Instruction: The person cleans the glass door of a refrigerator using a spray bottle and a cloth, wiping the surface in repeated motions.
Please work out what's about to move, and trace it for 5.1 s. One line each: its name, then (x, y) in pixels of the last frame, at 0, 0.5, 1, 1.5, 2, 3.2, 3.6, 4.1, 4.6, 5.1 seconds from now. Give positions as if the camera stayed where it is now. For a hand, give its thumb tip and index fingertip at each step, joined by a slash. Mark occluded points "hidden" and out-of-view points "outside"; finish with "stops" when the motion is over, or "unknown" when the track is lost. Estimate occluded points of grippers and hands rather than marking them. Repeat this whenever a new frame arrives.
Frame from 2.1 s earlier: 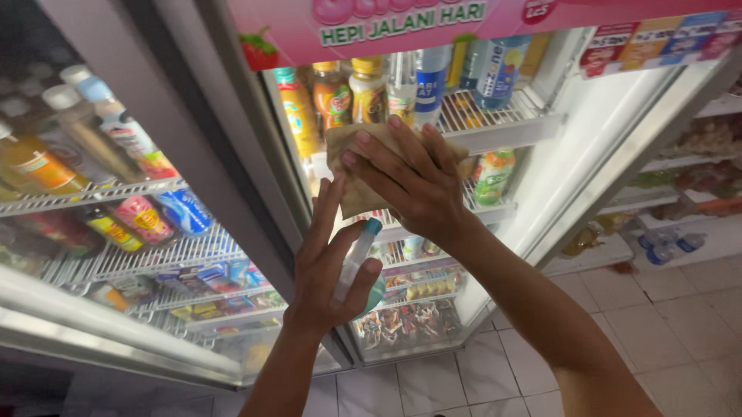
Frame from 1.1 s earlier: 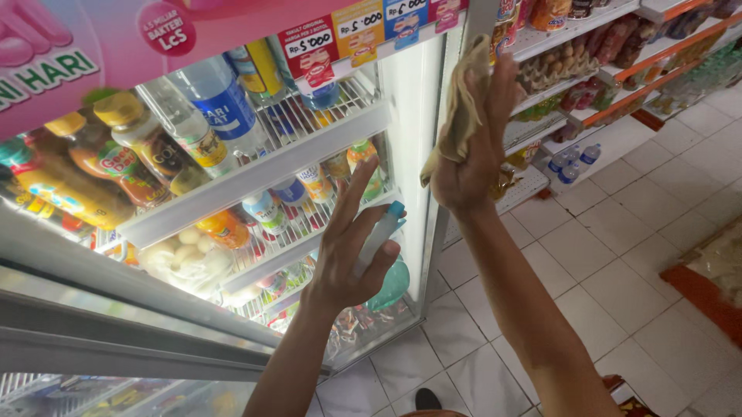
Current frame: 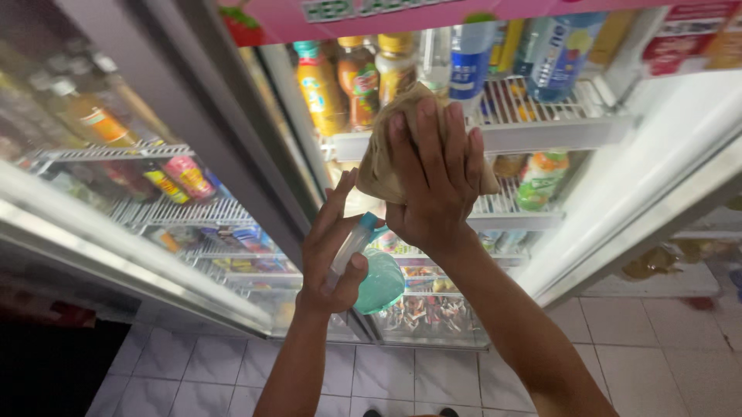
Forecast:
teal spray bottle: (370, 271) (279, 282) (316, 267) (474, 272) (583, 286) (399, 272) (292, 292) (284, 300) (281, 303) (322, 286)
beige cleaning cloth: (412, 151) (328, 175) (311, 167) (544, 162) outside (468, 167) (315, 184) (348, 184) (368, 208) (338, 206)
left hand: (360, 253)/(375, 222) (253, 266)/(283, 232) (304, 247)/(314, 210) (498, 259)/(498, 224) (626, 274)/(620, 244) (393, 260)/(404, 224) (264, 283)/(292, 241) (266, 277)/(291, 247) (266, 282)/(290, 253) (288, 291)/(306, 242)
right hand: (388, 165)/(399, 118) (331, 168)/(300, 145) (306, 180)/(281, 146) (518, 167)/(541, 139) (715, 185)/outside (446, 185)/(461, 135) (302, 203)/(280, 165) (332, 190)/(332, 163) (350, 208)/(344, 190) (339, 212)/(317, 196)

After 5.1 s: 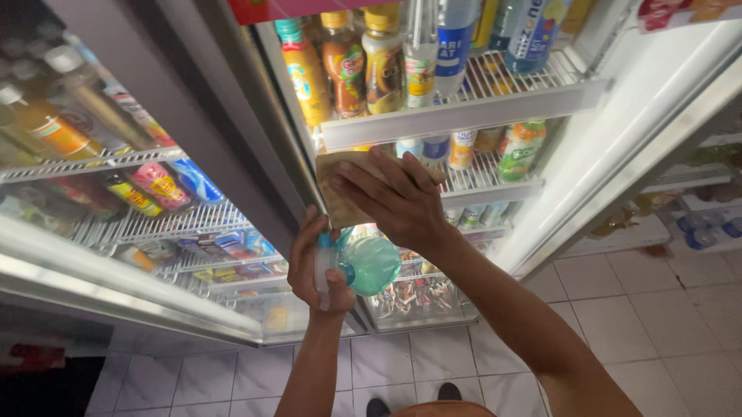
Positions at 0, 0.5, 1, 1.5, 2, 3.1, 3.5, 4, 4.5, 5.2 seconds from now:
teal spray bottle: (359, 265) (502, 228) (568, 227) (423, 250) (344, 280) (317, 282) (381, 273) (532, 263) (590, 257) (558, 256)
beige cleaning cloth: (362, 185) (632, 140) (714, 154) (501, 138) (360, 191) (353, 158) (401, 171) (630, 151) (698, 154) (615, 167)
left hand: (332, 273)/(332, 226) (505, 178)/(501, 166) (610, 172)/(596, 165) (409, 228)/(406, 200) (328, 253)/(329, 223) (301, 263)/(318, 233) (379, 258)/(384, 228) (549, 244)/(535, 216) (610, 232)/(586, 209) (567, 233)/(549, 211)
right hand: (362, 192)/(341, 177) (612, 158)/(633, 122) (701, 157)/outside (482, 155)/(501, 115) (356, 196)/(332, 178) (343, 173)/(338, 137) (387, 181)/(389, 158) (606, 163)/(640, 138) (672, 154)/(710, 134) (600, 182)/(622, 148)

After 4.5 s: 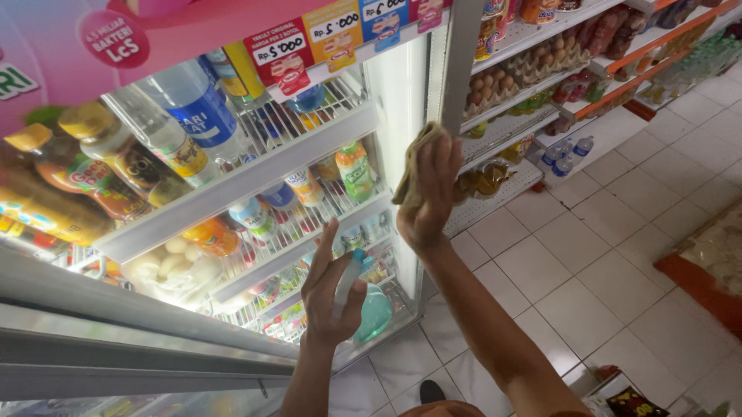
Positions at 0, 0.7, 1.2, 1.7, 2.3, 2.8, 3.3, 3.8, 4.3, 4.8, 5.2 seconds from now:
teal spray bottle: (365, 302) (340, 314) (207, 408) outside (234, 400) (342, 336) (388, 300) (353, 310) (219, 402) outside outside
beige cleaning cloth: (420, 164) (359, 204) (167, 314) (153, 343) (204, 329) (386, 216) (457, 186) (379, 211) (194, 317) (170, 354) (128, 356)
left hand: (363, 277)/(354, 251) (330, 294)/(326, 267) outside/(163, 370) outside/(140, 397) (207, 394)/(216, 359) (334, 318)/(334, 295) (388, 280)/(381, 259) (345, 298)/(343, 273) outside/(191, 376) outside/(141, 407) outside/(125, 414)
right hand: (406, 170)/(415, 148) (355, 222)/(355, 187) (172, 333)/(139, 310) (151, 353)/(119, 340) (200, 337)/(170, 336) (379, 217)/(380, 198) (442, 201)/(458, 171) (370, 231)/(381, 195) (194, 332)/(158, 318) (160, 379)/(130, 374) (115, 370)/(79, 370)

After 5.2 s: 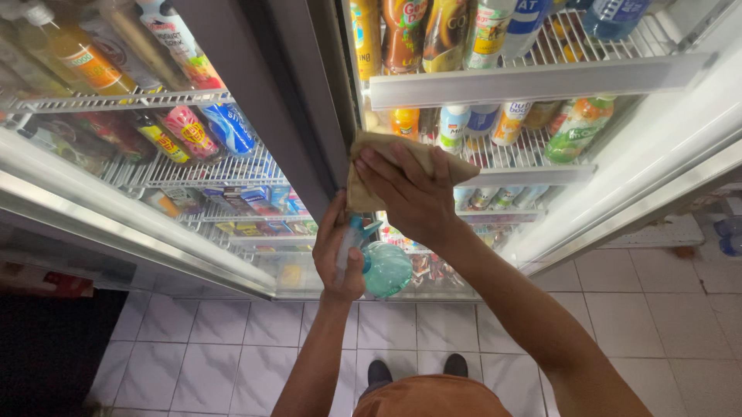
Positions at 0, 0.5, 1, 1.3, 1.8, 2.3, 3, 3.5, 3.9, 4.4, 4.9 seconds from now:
teal spray bottle: (377, 263) (390, 267) (500, 262) (580, 260) (632, 260) (462, 252) (404, 266) (399, 267) (416, 259) (552, 258) (631, 259)
beige cleaning cloth: (397, 170) (397, 176) (541, 187) (716, 193) outside (514, 164) (456, 167) (459, 188) (423, 198) (669, 195) outside
left hand: (353, 252)/(362, 214) (368, 256)/(377, 227) (496, 242)/(493, 219) (591, 240)/(578, 219) (650, 241)/(634, 221) (446, 252)/(442, 221) (384, 252)/(392, 227) (377, 251)/(385, 229) (401, 260)/(400, 229) (555, 247)/(545, 222) (647, 244)/(622, 223)
right hand: (379, 176)/(361, 158) (379, 183)/(370, 165) (518, 192)/(533, 172) (703, 189)/(728, 170) outside (487, 175)/(507, 144) (437, 177)/(443, 163) (439, 183)/(447, 166) (408, 205)/(400, 189) (642, 189)/(674, 177) outside

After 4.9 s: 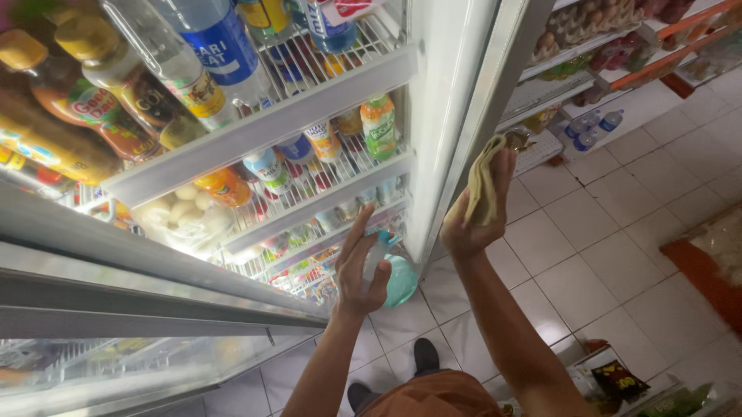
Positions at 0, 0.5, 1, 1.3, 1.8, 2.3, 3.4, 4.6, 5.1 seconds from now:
teal spray bottle: (392, 273) (393, 274) (262, 343) (196, 388) (190, 393) (232, 357) (406, 277) (221, 405) (207, 413)
beige cleaning cloth: (487, 180) (419, 181) (287, 255) (192, 297) (227, 285) (233, 283) (488, 183) (276, 298) (243, 312)
left hand: (386, 260)/(381, 236) (388, 262)/(384, 231) (241, 342)/(249, 302) (162, 409)/(178, 356) (155, 398)/(181, 351) (215, 362)/(218, 324) (406, 238)/(399, 232) (192, 405)/(208, 359) (186, 405)/(201, 367)
right hand: (466, 192)/(483, 163) (410, 185)/(419, 164) (269, 270)/(261, 248) (183, 317)/(158, 303) (210, 294)/(197, 282) (218, 297)/(198, 293) (476, 188)/(493, 162) (270, 299)/(242, 305) (238, 317)/(210, 316)

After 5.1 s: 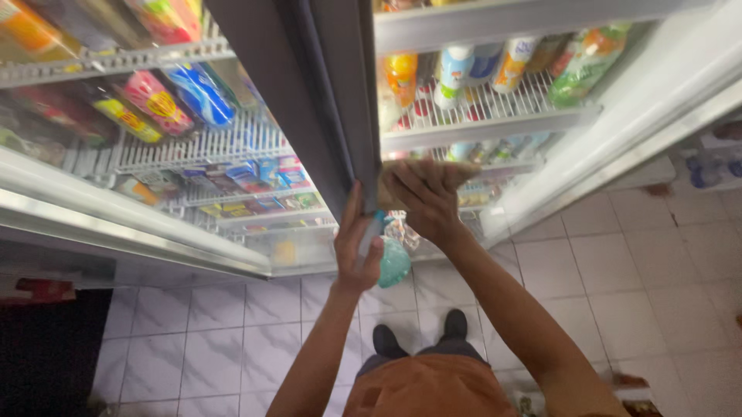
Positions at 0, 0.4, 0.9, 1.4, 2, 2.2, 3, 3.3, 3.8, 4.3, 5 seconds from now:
teal spray bottle: (386, 254) (379, 252) (447, 238) (563, 230) (595, 235) (555, 236) (418, 259) (424, 252) (518, 236) (603, 222) (496, 229)
beige cleaning cloth: (415, 183) (454, 170) (459, 173) (679, 152) (660, 167) (592, 173) (447, 197) (421, 191) (540, 177) (687, 172) (505, 181)
left hand: (379, 237)/(380, 214) (374, 229)/(382, 208) (446, 229)/(441, 202) (576, 222)/(563, 198) (607, 218)/(587, 199) (554, 222)/(541, 201) (400, 242)/(389, 212) (408, 246)/(397, 216) (515, 222)/(504, 197) (609, 204)/(596, 185) (492, 219)/(479, 199)
right hand: (407, 187)/(386, 174) (436, 165)/(438, 145) (448, 178)/(439, 168) (659, 157)/(700, 139) (656, 165)/(687, 148) (580, 187)/(609, 159) (432, 203)/(427, 192) (413, 199)/(396, 190) (525, 186)/(515, 176) (683, 175)/(705, 166) (494, 197)/(506, 166)

